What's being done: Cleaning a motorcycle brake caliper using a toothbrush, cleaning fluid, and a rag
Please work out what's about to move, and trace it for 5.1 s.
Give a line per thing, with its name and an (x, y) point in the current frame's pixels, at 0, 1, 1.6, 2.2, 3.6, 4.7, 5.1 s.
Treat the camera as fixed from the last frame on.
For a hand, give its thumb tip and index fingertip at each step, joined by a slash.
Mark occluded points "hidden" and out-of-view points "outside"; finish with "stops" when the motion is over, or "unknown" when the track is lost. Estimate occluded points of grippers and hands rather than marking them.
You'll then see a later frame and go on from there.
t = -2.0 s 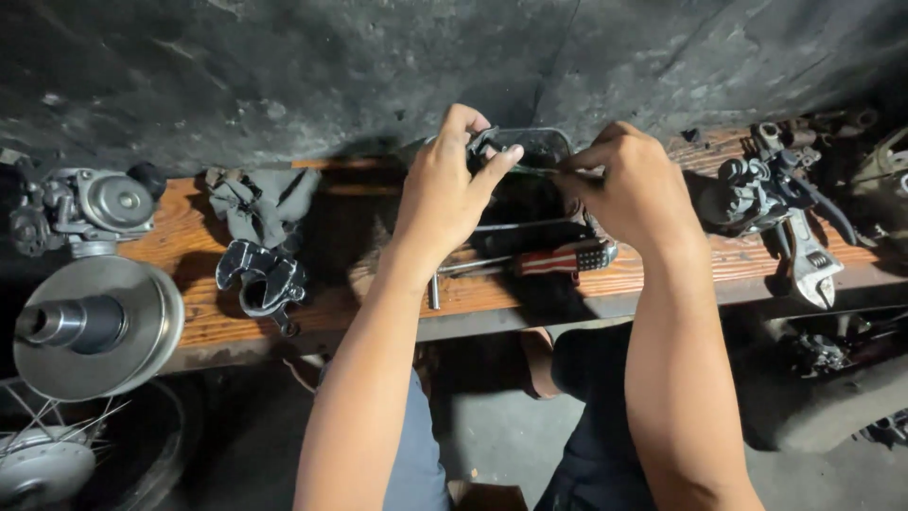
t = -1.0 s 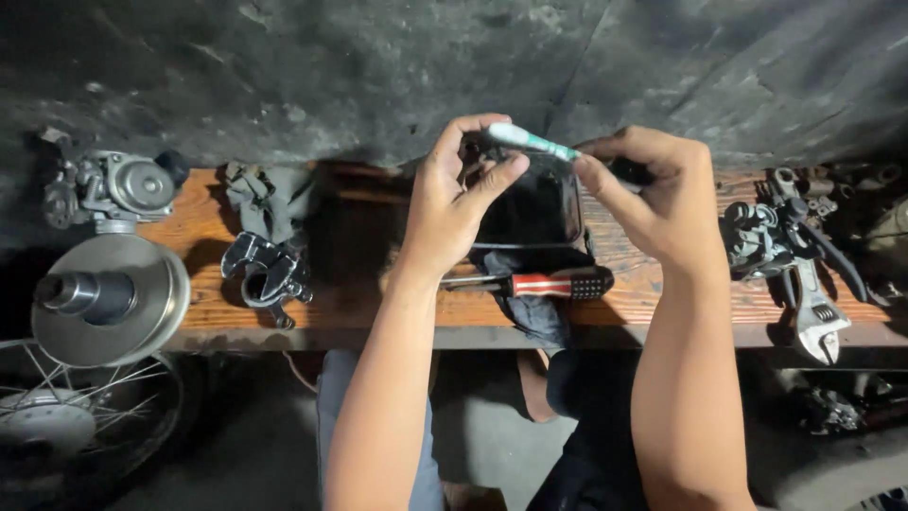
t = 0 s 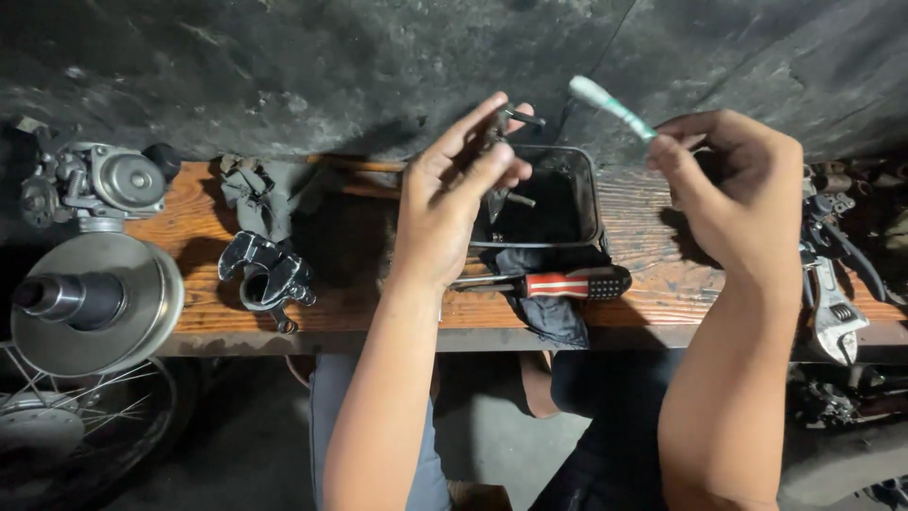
green and white toothbrush: (647, 133) (571, 191) (566, 182) (561, 200) (545, 207) (572, 193) (571, 190)
metal caliper bracket: (497, 153) (499, 185) (488, 187) (476, 179) (475, 163) (477, 166) (441, 166)
left hand: (503, 155)/(502, 98) (466, 149)/(499, 116) (458, 146)/(494, 111) (452, 137)/(485, 108) (461, 145)/(486, 113) (455, 138)/(462, 89) (433, 153)/(418, 142)
right hand: (659, 149)/(659, 136) (577, 208)/(580, 195) (582, 196)/(573, 176) (584, 210)/(562, 194) (574, 217)/(549, 198) (592, 198)/(582, 189) (586, 209)/(584, 193)

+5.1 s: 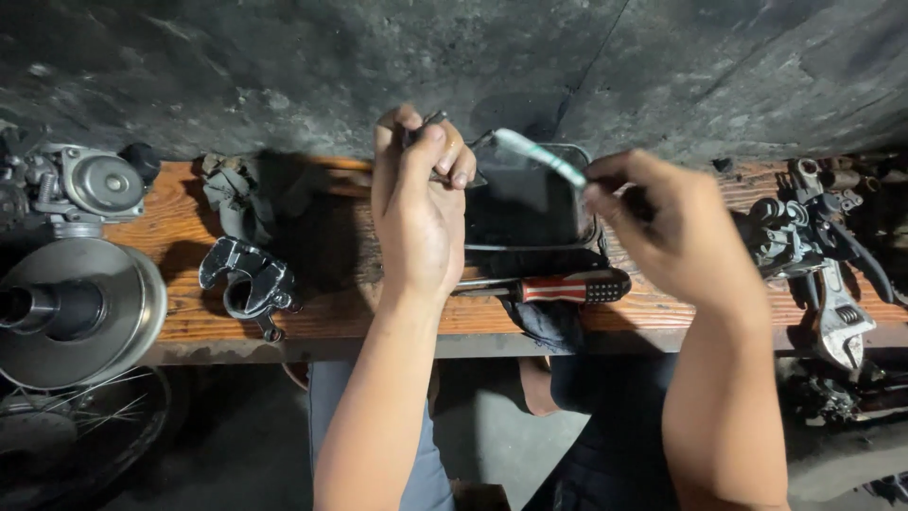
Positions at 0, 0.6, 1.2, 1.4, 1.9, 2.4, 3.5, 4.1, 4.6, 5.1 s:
green and white toothbrush: (579, 180) (547, 185) (583, 183) (609, 150) (579, 172) (570, 175) (582, 175) (587, 156) (587, 168) (605, 150)
metal caliper bracket: (443, 153) (437, 169) (459, 182) (460, 183) (465, 185) (463, 189) (481, 164) (525, 159) (522, 176) (515, 169)
left hand: (434, 140)/(418, 128) (408, 128)/(405, 131) (377, 125)/(385, 149) (373, 129)/(379, 156) (372, 123)/(403, 141) (354, 132)/(376, 178) (451, 147)/(499, 94) (508, 159)/(511, 86) (444, 131)/(504, 83) (431, 123)/(491, 78)
right hand: (594, 199)/(592, 183) (569, 209)/(578, 196) (594, 202)/(600, 193) (621, 170)/(625, 148) (585, 184)/(586, 167) (582, 192)/(585, 183) (593, 195)/(589, 182) (591, 176)/(605, 152) (599, 185)/(601, 159) (602, 168)/(618, 151)

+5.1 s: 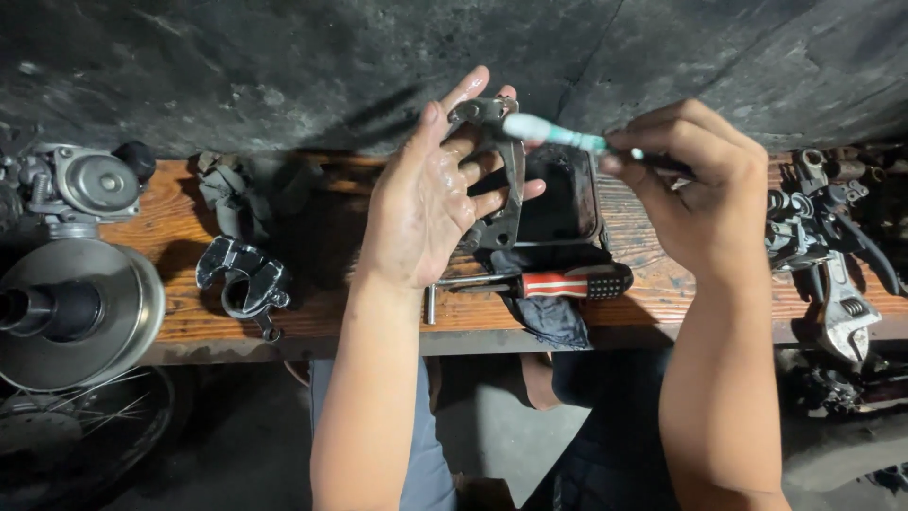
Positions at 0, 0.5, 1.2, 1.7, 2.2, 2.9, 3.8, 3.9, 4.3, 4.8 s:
green and white toothbrush: (602, 145) (579, 200) (564, 185) (561, 193) (543, 200) (548, 208) (565, 166) (564, 192) (580, 169) (585, 181)
metal caliper bracket: (511, 165) (488, 141) (463, 144) (469, 133) (473, 137) (451, 129) (448, 125) (443, 128) (430, 150) (433, 179)
left hand: (424, 119)/(485, 73) (437, 130)/(448, 70) (458, 132)/(448, 98) (450, 137)/(430, 79) (448, 133)/(424, 88) (427, 130)/(394, 89) (425, 131)/(386, 92) (416, 130)/(380, 92) (400, 124)/(382, 74) (403, 140)/(408, 64)
right hand: (599, 162)/(614, 145) (580, 214)/(585, 191) (579, 200)/(575, 173) (571, 205)/(573, 186) (554, 213)/(555, 193) (562, 217)/(559, 195) (565, 184)/(577, 159) (572, 208)/(575, 183) (594, 185)/(592, 162) (596, 198)/(596, 172)

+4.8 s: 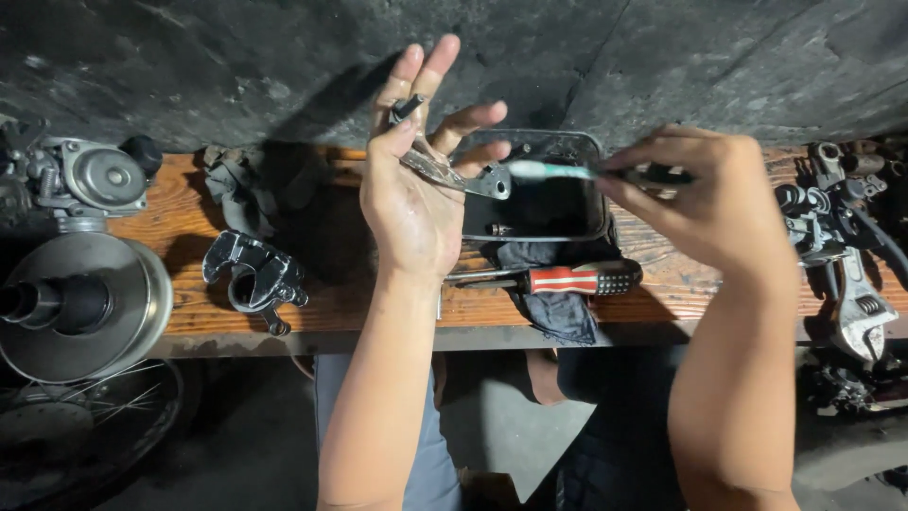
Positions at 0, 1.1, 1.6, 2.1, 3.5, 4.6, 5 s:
green and white toothbrush: (596, 173) (557, 159) (553, 161) (538, 191) (523, 178) (548, 172) (575, 158)
metal caliper bracket: (440, 170) (437, 172) (448, 170) (442, 172) (469, 161) (451, 173) (441, 176)
left hand: (411, 129)/(416, 50) (415, 165)/(400, 76) (447, 164)/(437, 93) (401, 145)/(399, 93) (401, 154)/(465, 83) (402, 123)/(444, 73) (358, 122)/(400, 75)
right hand: (607, 190)/(607, 163) (577, 184)/(583, 165) (574, 188)/(581, 171) (551, 214)/(560, 194) (530, 199)/(547, 187) (561, 195)/(578, 184) (581, 178)/(594, 184)

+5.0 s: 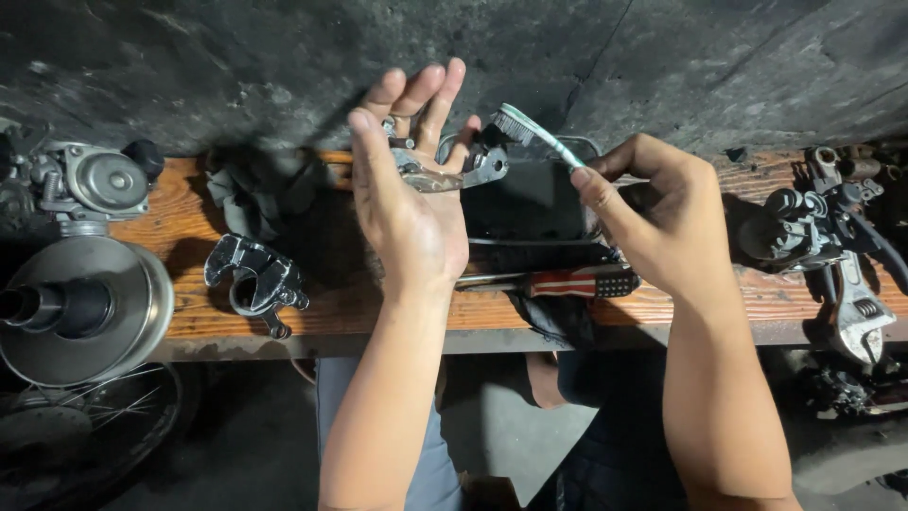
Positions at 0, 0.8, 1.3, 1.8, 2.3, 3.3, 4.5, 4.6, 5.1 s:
green and white toothbrush: (573, 162) (567, 164) (576, 150) (597, 160) (575, 162) (552, 189) (567, 229) stops
metal caliper bracket: (440, 180) (432, 181) (432, 181) (428, 178) (462, 189) (468, 196) (479, 172) stops
grey rag: (253, 192) (253, 192) (253, 192) (253, 192) (253, 192) (253, 192) (253, 192) (280, 200) (62, 159)
left hand: (357, 127)/(398, 80) (352, 124)/(332, 65) (349, 122)/(335, 66) (344, 124)/(337, 74) (396, 146)/(427, 121) (404, 146)/(435, 120) (307, 157)/(275, 116) (313, 181)/(269, 134) (213, 122)/(173, 78)
right hand: (580, 181)/(593, 187) (570, 183)/(587, 190) (583, 168)/(601, 164) (611, 176)/(619, 158) (581, 174)/(585, 155) (572, 199)/(569, 183) (514, 219)/(508, 192) (508, 227)/(504, 201) (494, 229)/(488, 212)

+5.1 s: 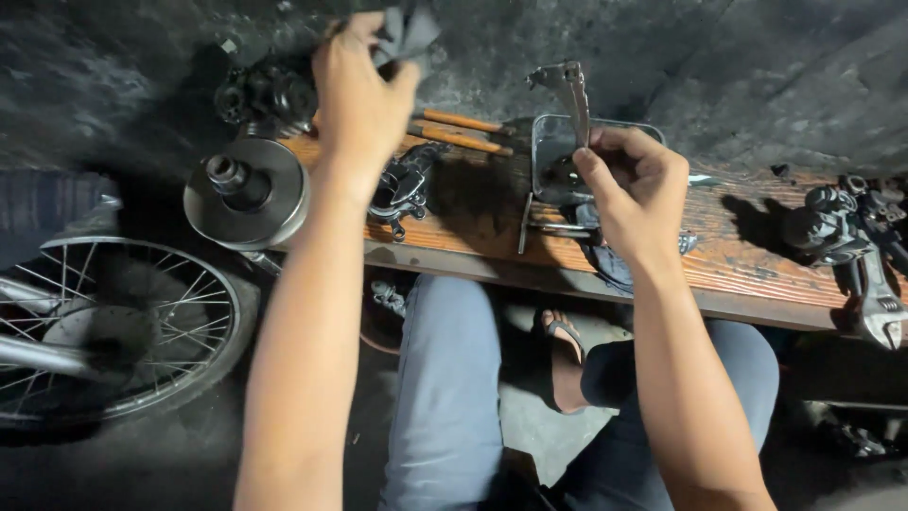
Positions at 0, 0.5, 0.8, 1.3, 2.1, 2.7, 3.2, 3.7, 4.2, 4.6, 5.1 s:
metal caliper bracket: (579, 116) (565, 184) (571, 213) (569, 259) (564, 275) (610, 256) (559, 274) (561, 283) (544, 272) (548, 265) (570, 274)
grey rag: (403, 37) (603, 134) (589, 149) (582, 275) (552, 248) (540, 292) (580, 323) (556, 308) (620, 291) (624, 297) (637, 288)
left hand: (405, 64)/(392, 30) (574, 131)/(571, 108) (545, 130)/(550, 98) (560, 187)/(543, 227) (508, 195)/(515, 181) (486, 218)/(492, 224) (546, 243)/(573, 255) (549, 248)/(565, 235) (531, 232)/(563, 217) (529, 238)/(539, 206) (562, 232)/(578, 209)
right hand: (586, 157)/(584, 145) (574, 220)/(570, 213) (582, 252)/(579, 238) (582, 300)/(576, 277) (571, 296)/(570, 286) (614, 291)/(615, 276) (561, 321)/(579, 255) (548, 308)/(555, 295) (615, 285)/(635, 270) (604, 270)/(606, 229) (625, 279)/(615, 250)

